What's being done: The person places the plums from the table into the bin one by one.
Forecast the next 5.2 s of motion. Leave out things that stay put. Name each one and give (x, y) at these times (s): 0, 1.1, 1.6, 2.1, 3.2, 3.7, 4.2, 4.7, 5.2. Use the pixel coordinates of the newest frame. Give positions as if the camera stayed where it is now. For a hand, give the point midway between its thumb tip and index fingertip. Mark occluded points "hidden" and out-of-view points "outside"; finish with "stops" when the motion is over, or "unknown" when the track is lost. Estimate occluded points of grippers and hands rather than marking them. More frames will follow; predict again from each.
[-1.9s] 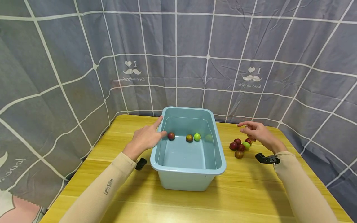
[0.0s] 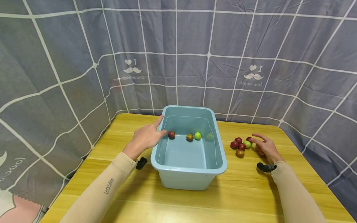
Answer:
red plum: (249, 139) (249, 139) (248, 140) (249, 140) (250, 133) (244, 125) (235, 117) (222, 113) (205, 117)
right hand: (250, 137) (248, 138) (248, 140) (249, 139) (252, 132) (244, 124) (235, 117) (220, 112) (202, 117)

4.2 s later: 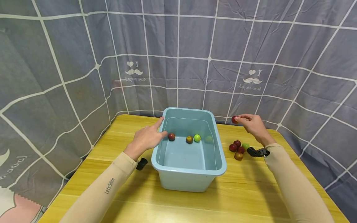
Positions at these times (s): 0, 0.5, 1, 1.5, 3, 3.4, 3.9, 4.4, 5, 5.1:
red plum: (235, 120) (222, 115) (205, 119) (194, 124) (183, 144) stops
right hand: (234, 119) (220, 115) (202, 119) (190, 126) (215, 127) (229, 129) (240, 133) (244, 138) (246, 142) (246, 143)

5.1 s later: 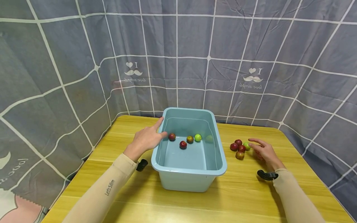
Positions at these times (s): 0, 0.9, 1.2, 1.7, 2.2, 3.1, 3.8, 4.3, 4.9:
green plum: (247, 146) (247, 146) (247, 146) (248, 146) (249, 145) (249, 133) (239, 125) (228, 121) (212, 119)
right hand: (247, 142) (246, 145) (246, 146) (247, 145) (248, 144) (249, 133) (238, 125) (227, 121) (211, 120)

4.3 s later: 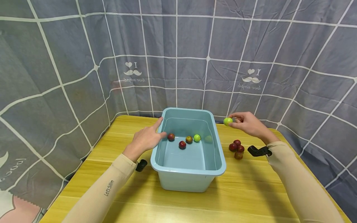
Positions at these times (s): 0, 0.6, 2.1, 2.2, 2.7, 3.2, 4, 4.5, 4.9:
green plum: (228, 121) (212, 120) (195, 150) stops
right hand: (226, 122) (210, 120) (194, 129) (195, 128) (209, 129) (224, 129) (241, 134) (244, 139) (244, 144)

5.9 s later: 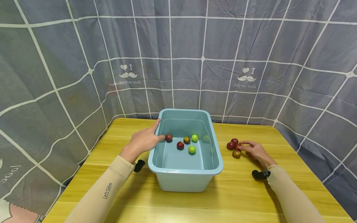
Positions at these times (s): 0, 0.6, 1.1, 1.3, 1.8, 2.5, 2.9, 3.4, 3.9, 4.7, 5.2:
red plum: (238, 147) (238, 147) (239, 147) (240, 147) (240, 144) (237, 135) (231, 129) (223, 124) (208, 121) (188, 126) (182, 132)
right hand: (238, 145) (238, 147) (238, 147) (239, 146) (240, 145) (236, 135) (232, 129) (222, 123) (207, 122) (186, 126) (180, 133)

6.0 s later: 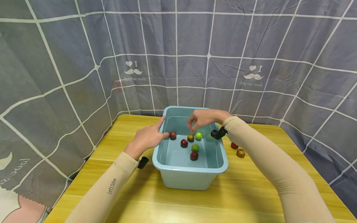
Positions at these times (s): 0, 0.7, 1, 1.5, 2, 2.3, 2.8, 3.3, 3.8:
right hand: (188, 132) (215, 129) (224, 131) (236, 133) (240, 137) (242, 137) (241, 138) (239, 138) (238, 139)

